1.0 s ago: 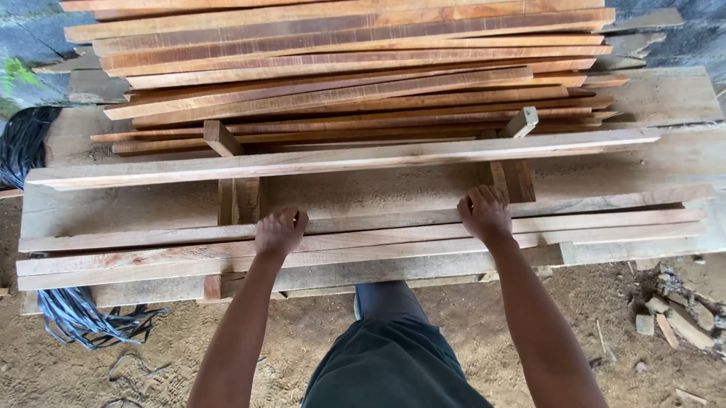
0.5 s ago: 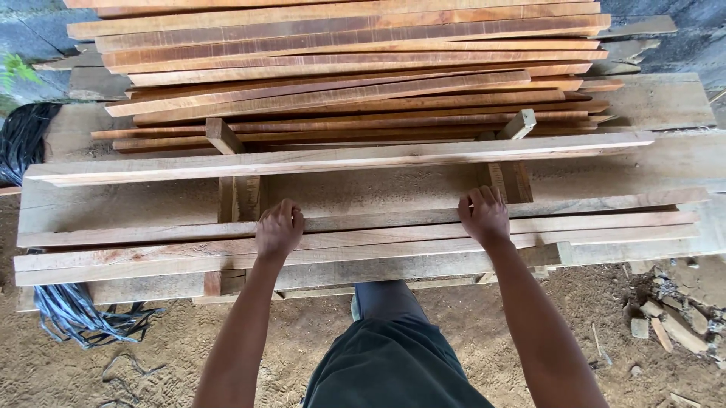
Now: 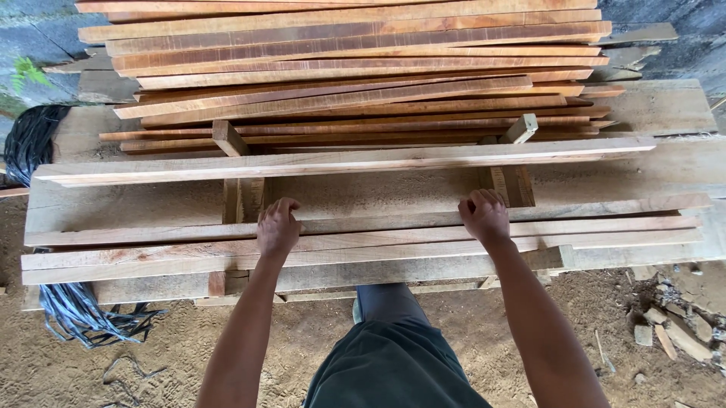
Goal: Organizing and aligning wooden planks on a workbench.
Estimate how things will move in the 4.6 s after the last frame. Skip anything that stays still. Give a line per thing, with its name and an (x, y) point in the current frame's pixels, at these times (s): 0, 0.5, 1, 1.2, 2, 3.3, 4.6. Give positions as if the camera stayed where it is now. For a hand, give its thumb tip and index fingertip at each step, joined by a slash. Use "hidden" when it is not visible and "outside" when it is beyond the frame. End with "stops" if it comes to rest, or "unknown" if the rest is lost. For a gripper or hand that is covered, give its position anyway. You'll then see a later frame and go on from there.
long pale wooden planks held together: (346, 161) (350, 157) (349, 161) (348, 162) (347, 196) (344, 209) (347, 208)
left hand: (289, 215)/(298, 208) (292, 177)/(293, 162) (296, 179)/(285, 163) (298, 179)/(287, 163) (303, 184)/(288, 206) (299, 212)/(293, 210) (269, 199)/(263, 217)
right hand: (465, 202)/(473, 208) (453, 169)/(462, 144) (449, 167)/(454, 152) (449, 168)/(454, 150) (438, 180)/(452, 183) (438, 197)/(448, 200) (471, 187)/(482, 200)

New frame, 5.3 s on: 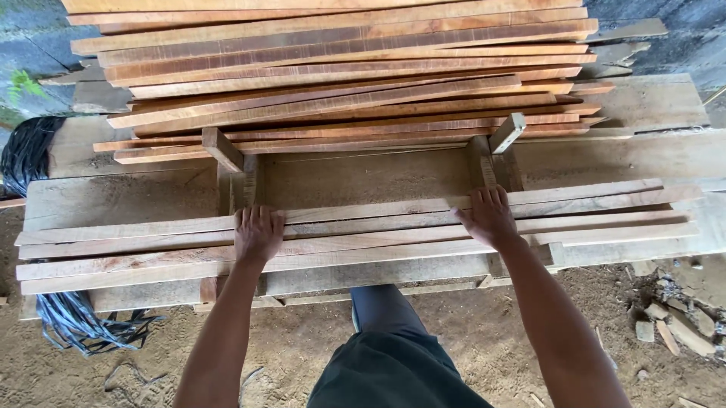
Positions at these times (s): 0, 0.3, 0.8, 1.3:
left hand: (279, 216)/(270, 216) (278, 215)/(269, 219) (274, 210)/(266, 218) (336, 218)/(329, 216)

